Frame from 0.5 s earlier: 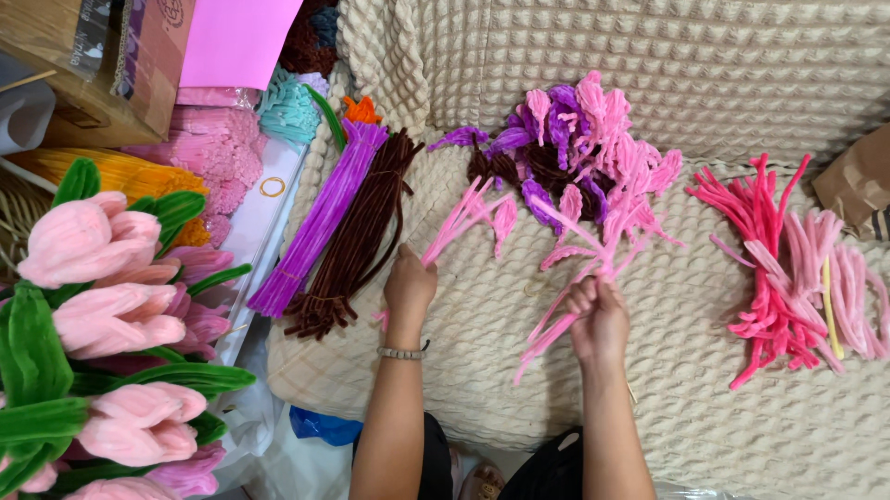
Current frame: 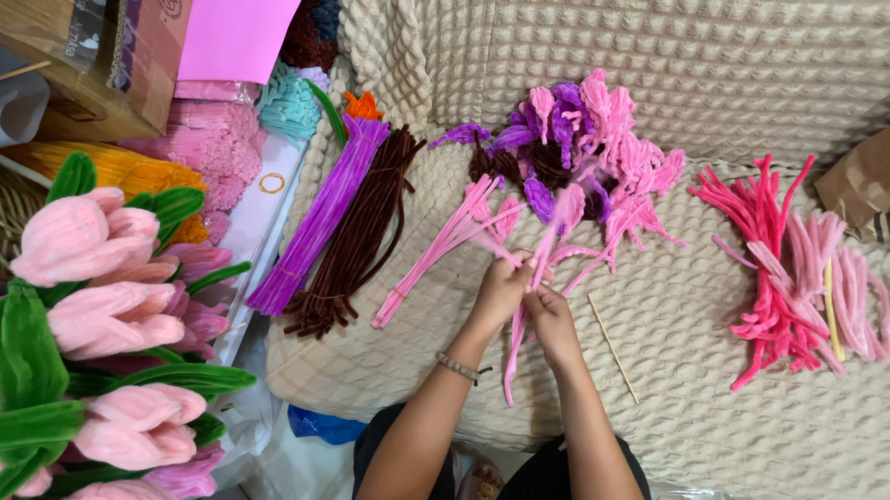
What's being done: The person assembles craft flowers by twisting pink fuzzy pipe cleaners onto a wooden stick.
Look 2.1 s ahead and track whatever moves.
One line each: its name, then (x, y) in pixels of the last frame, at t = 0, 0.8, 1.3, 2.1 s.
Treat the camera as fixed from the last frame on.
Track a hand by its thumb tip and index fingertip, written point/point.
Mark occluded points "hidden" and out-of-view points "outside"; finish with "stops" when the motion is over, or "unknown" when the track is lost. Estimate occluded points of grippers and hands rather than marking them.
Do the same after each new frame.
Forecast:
few loose pink pipe cleaners: (531, 285) (615, 289) (582, 278) (493, 281)
single pink pipe cleaner: hidden (457, 233) (422, 212) (424, 232)
left hand: (539, 259)/(549, 258) (465, 237)/(474, 234) (435, 248)/(409, 219) (484, 217)/(496, 202)
right hand: (530, 292)/(517, 295) (617, 280)/(612, 268) (573, 286)/(581, 280) (501, 301)/(493, 312)

